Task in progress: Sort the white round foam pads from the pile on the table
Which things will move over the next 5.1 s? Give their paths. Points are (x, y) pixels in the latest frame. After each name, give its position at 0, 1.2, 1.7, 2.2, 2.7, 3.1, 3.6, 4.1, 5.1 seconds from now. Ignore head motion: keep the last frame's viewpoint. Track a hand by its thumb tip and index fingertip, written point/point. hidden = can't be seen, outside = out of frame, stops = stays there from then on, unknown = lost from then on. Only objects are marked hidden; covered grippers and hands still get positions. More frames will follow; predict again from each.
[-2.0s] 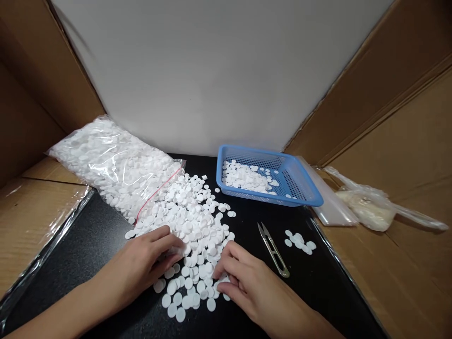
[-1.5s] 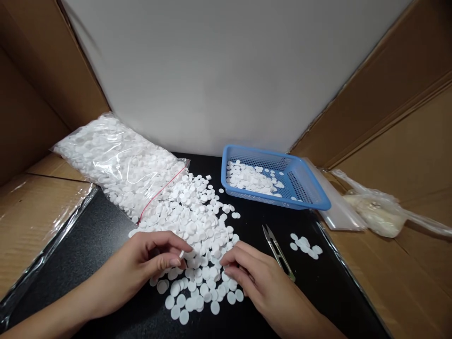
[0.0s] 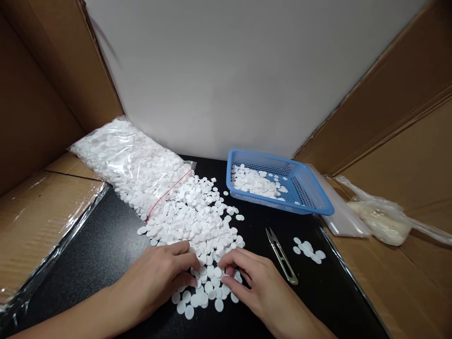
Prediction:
handful of white round foam pads: hidden (232, 264) (243, 272) (220, 278) (223, 272) (218, 278) (221, 272) (254, 253) (257, 257)
left hand: (192, 275)/(196, 279) (192, 281)/(193, 285) (189, 275)/(193, 291) (223, 273)/(208, 270) (223, 267)/(216, 279) (227, 276)/(215, 285) (219, 264)/(212, 264) (201, 233)/(196, 253) (221, 269)/(226, 276)
right hand: (226, 276)/(221, 278) (227, 261)/(231, 269) (226, 270)/(231, 281) (213, 263)/(223, 276) (217, 253)/(226, 269) (206, 266)/(220, 272) (209, 261)/(216, 281) (236, 250)/(246, 258) (234, 255)/(241, 265)

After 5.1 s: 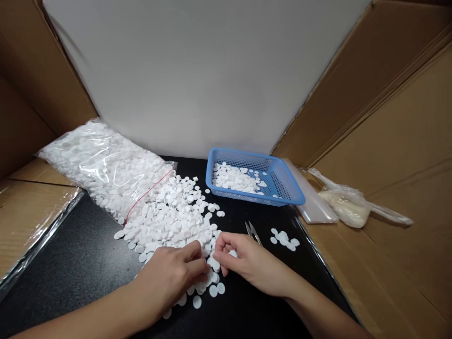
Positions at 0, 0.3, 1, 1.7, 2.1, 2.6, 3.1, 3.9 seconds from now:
handful of white round foam pads: (232, 253) (228, 258) (218, 252) (219, 250) (221, 250) (222, 254) (220, 250) (216, 244)
left hand: (201, 269)/(205, 275) (199, 250)/(200, 260) (206, 247)/(204, 254) (202, 242)/(202, 249) (204, 245)/(197, 251) (196, 244)/(197, 241) (187, 234)/(187, 237) (204, 252)/(187, 255)
right hand: (211, 253)/(217, 262) (212, 249)/(223, 253) (196, 249)/(205, 254) (201, 246)/(209, 254) (200, 248)/(207, 253) (208, 247)/(215, 254) (203, 248)/(196, 240) (209, 232)/(216, 248)

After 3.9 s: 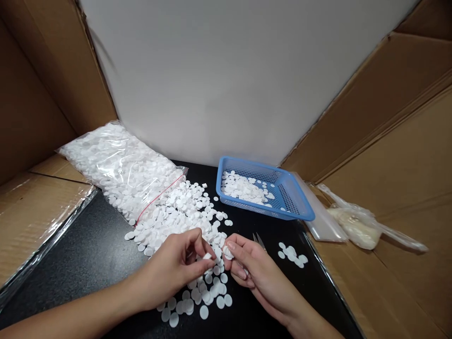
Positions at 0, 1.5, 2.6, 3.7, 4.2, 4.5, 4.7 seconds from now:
handful of white round foam pads: (229, 252) (236, 261) (234, 258) (242, 268) (240, 264) (241, 264) (244, 264)
left hand: (217, 259)/(200, 260) (217, 255)/(217, 262) (225, 253)/(213, 266) (223, 254)/(220, 261) (224, 260)/(223, 264) (217, 260)/(218, 263) (220, 257)/(218, 269)
right hand: (224, 240)/(228, 256) (211, 259)/(211, 255) (218, 251)/(220, 257) (218, 257)/(224, 275) (213, 255)/(223, 264) (215, 255)/(226, 263) (220, 257)/(228, 266)

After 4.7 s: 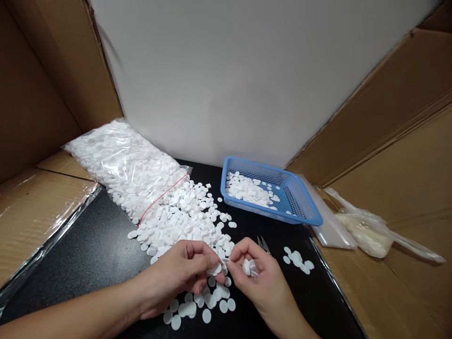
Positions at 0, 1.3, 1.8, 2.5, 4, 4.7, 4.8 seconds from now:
metal thread snips: (263, 245) (263, 245) (263, 245) (263, 245) (249, 272) stops
handful of white round foam pads: (249, 267) (248, 265) (250, 264) (288, 190) hidden hidden hidden
white round foam pad: (215, 269) (214, 266) (218, 265) hidden (239, 271) stops
left hand: (225, 260)/(222, 272) (221, 260)/(230, 259) (227, 257)/(234, 259) (275, 185)/(273, 180) (254, 266)/(244, 271) stops
right hand: (224, 259)/(232, 269) (222, 253)/(228, 268) (225, 253)/(229, 266) (278, 184)/(282, 196) (258, 281)/(241, 253) (258, 284)/(242, 256) (257, 284)/(241, 258)

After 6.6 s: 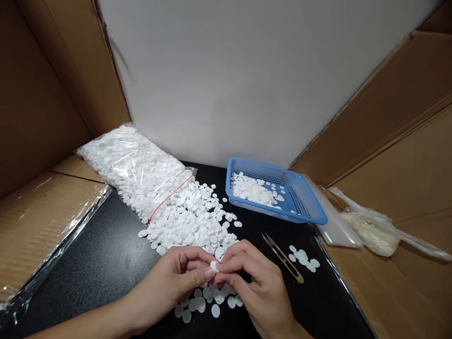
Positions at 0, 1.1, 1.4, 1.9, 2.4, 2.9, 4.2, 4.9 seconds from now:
small clump of white foam pads: (215, 266) (214, 268) (215, 269) (215, 269) (216, 266) (217, 266) (211, 268) (202, 264)
left hand: (226, 267)/(225, 271) (214, 269)/(218, 268) (216, 271)/(221, 269) (220, 273)/(220, 269) (220, 265)/(221, 271) (219, 261)/(212, 274) (221, 267)/(204, 271) (208, 272)/(205, 270)
right hand: (219, 264)/(219, 279) (215, 268)/(218, 265) (213, 273)/(220, 269) (215, 273)/(220, 269) (216, 264)/(219, 270) (219, 260)/(221, 270) (217, 267)/(223, 274) (197, 312)/(187, 299)

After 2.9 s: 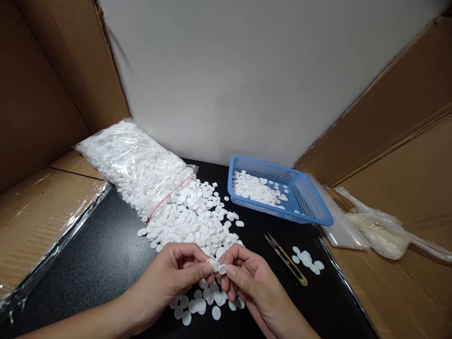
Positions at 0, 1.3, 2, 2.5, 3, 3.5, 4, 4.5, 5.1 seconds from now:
metal thread snips: (286, 260) (286, 260) (286, 260) (281, 250) (234, 261) (217, 273) (218, 272) (245, 255) (279, 264)
small clump of white foam pads: (218, 267) (212, 270) (202, 265) (209, 279) (208, 270) (209, 279) (209, 279) (209, 277) (217, 290)
left hand: (220, 263)/(212, 276) (222, 270)/(204, 273) (209, 274)/(205, 271) (221, 280)/(204, 276) (218, 270)/(209, 269) (214, 283)/(210, 279) (215, 283)/(211, 279) (217, 281)/(210, 277) (234, 293)/(214, 294)
right hand: (220, 262)/(222, 271) (218, 269)/(224, 275) (196, 316)/(186, 303) (282, 255)/(280, 250) (247, 277)/(224, 247) (232, 285)/(211, 260) (230, 285)/(211, 260) (246, 258)/(234, 241) (218, 284)/(224, 292)

